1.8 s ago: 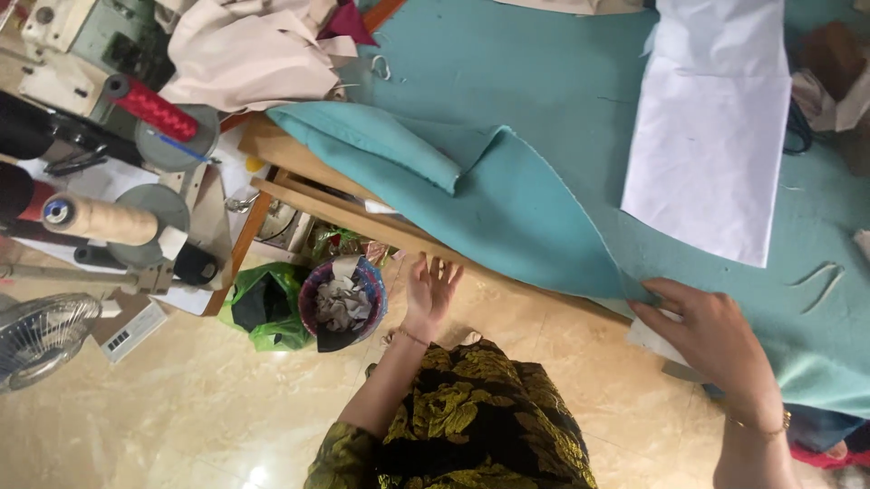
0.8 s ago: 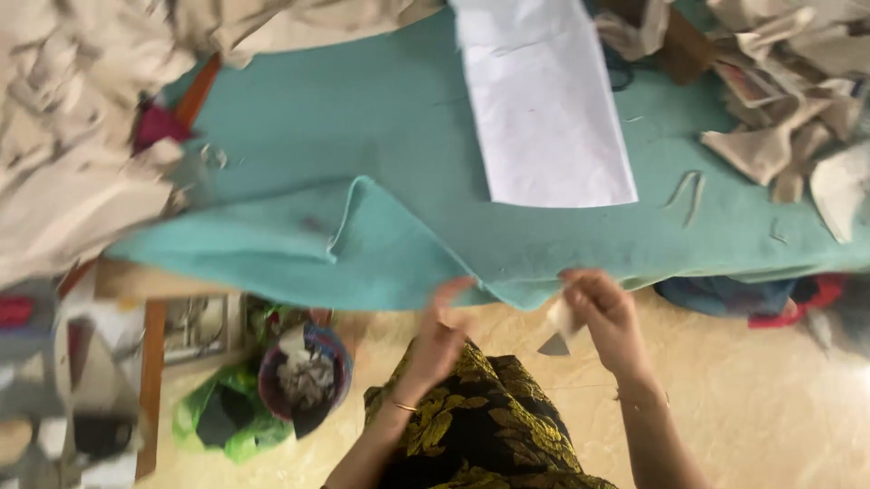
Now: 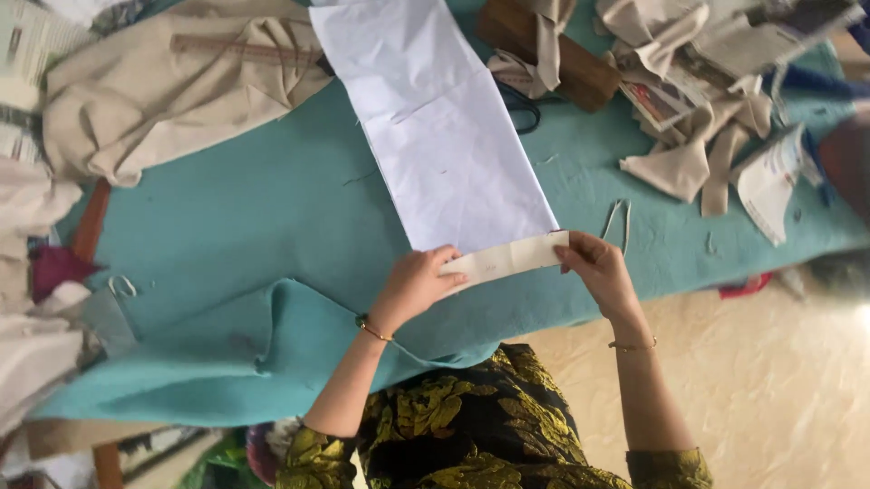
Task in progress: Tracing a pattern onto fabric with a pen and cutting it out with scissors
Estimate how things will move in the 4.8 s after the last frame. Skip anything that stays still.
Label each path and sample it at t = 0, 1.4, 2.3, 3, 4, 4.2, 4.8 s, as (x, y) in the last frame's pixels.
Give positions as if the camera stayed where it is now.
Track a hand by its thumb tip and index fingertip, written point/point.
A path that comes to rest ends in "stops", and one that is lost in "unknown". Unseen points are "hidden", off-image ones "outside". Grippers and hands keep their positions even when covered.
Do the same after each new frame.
curved beige pattern strip: (506, 258) (493, 219) (488, 245) stops
left hand: (464, 282)/(457, 267) (431, 243)/(432, 249) (448, 258)/(419, 254) (539, 268)/(512, 237) (535, 268)/(514, 236) (518, 266)/(495, 239) (498, 269)/(473, 243)
right hand: (558, 251)/(556, 239) (566, 201)/(563, 205) (554, 234)/(558, 219) (555, 237)/(561, 223) (569, 243)/(557, 230) (573, 243)/(558, 231) (582, 244)/(558, 233)

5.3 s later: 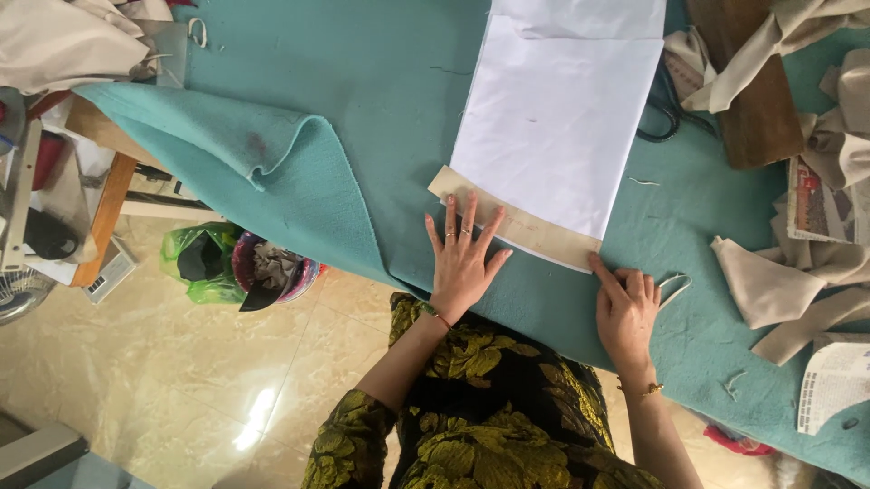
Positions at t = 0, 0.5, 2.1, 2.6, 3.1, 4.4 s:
curved beige pattern strip: (514, 223) (512, 222) (504, 219) (515, 224) (512, 223) (498, 211)
blue pen: outside outside outside hidden hidden (440, 161)
left hand: (510, 250)/(503, 208) (509, 249)/(504, 208) (547, 240)/(488, 199) (552, 242)/(497, 206) (549, 243)/(495, 209) (546, 246)/(488, 205)
right hand: (607, 285)/(593, 258) (607, 283)/(593, 257) outside unknown

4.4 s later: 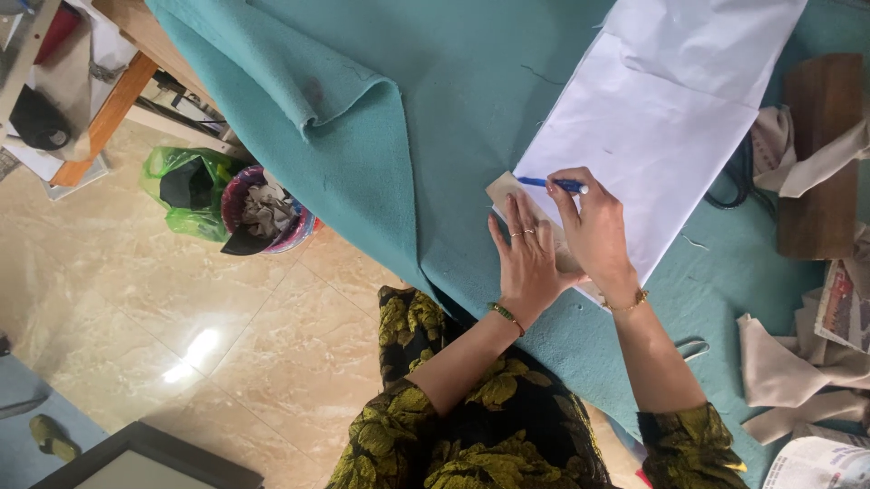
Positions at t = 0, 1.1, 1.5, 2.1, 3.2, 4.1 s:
blue pen: (552, 183) (581, 209) (543, 159) (585, 221) (683, 346) (676, 350)
left hand: (583, 281)/(540, 226) (587, 281)/(542, 228) (588, 282)/(541, 228) (584, 281)/(542, 227) (592, 282)/(544, 224) (586, 301)/(616, 289)
right hand: (550, 185)/(551, 181) (570, 207)/(579, 206) (539, 155)/(542, 159) (581, 223)/(586, 219) (641, 331)/(628, 300) (641, 335)/(626, 301)

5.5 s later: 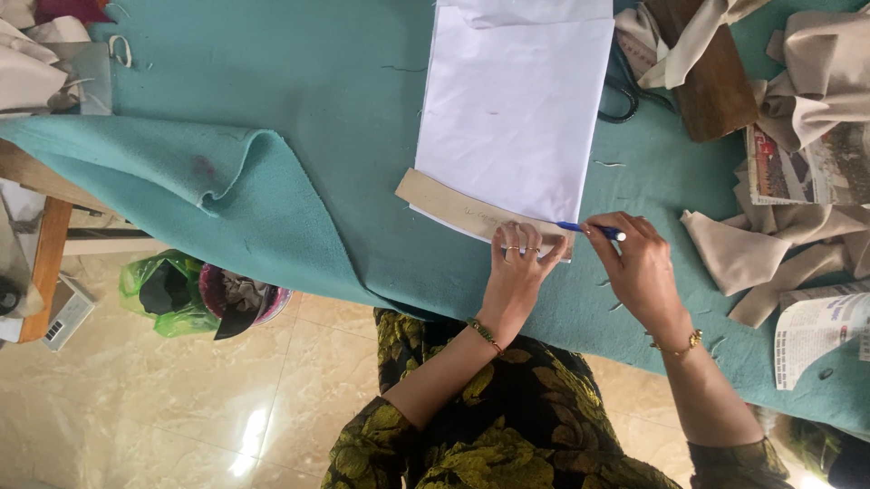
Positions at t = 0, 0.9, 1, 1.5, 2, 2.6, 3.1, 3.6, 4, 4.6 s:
curved beige pattern strip: (484, 217) (484, 215) (485, 215) (496, 201) (694, 142) (706, 147) stops
blue pen: (590, 230) (621, 232) (616, 234) (588, 223) (789, 275) (675, 272) stops
black tailor's scissors: (620, 92) (620, 92) (620, 92) (620, 92) (620, 92) (620, 92) (620, 92) (620, 92) (620, 92) (612, 71)
teal table cloth: (386, 143) (386, 143) (386, 143) (386, 143) (373, 146) (354, 163) (371, 155) stops
left hand: (534, 260)/(561, 241) (530, 259)/(560, 237) (526, 260)/(549, 241) (385, 259)/(376, 238) (308, 240)/(299, 236) (256, 364)/(259, 366) (280, 319)/(276, 315) (487, 305)/(489, 276) (567, 294)/(560, 246) (559, 278)/(539, 240)
right hand: (588, 227)/(588, 228) (613, 226)/(601, 219) (579, 232)/(566, 217) (550, 230)/(558, 217) (711, 209)/(748, 189) (599, 239)/(617, 218) (605, 296)/(619, 276) (657, 298)/(678, 278) (640, 208)/(646, 179) (613, 89)/(614, 71)

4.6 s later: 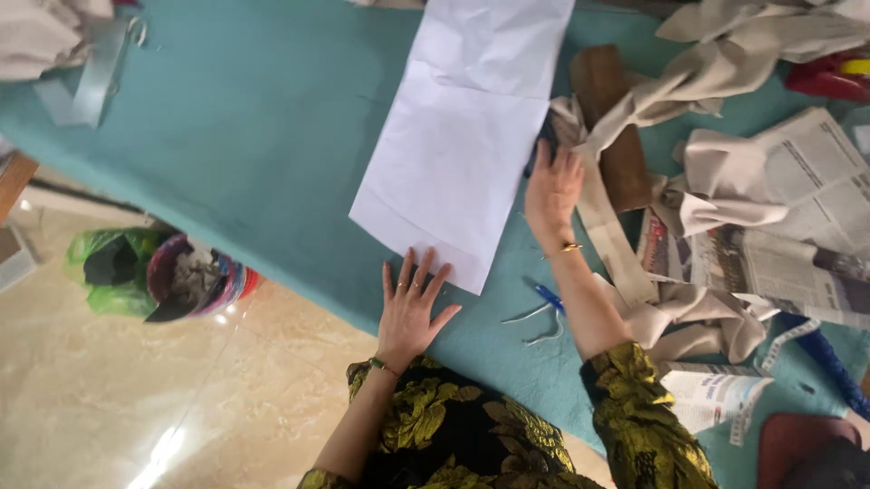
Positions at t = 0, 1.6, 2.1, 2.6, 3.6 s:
black tailor's scissors: (544, 144) hidden hidden hidden (601, 297)
left hand: (463, 305)/(451, 266) (478, 278)/(421, 231) stops

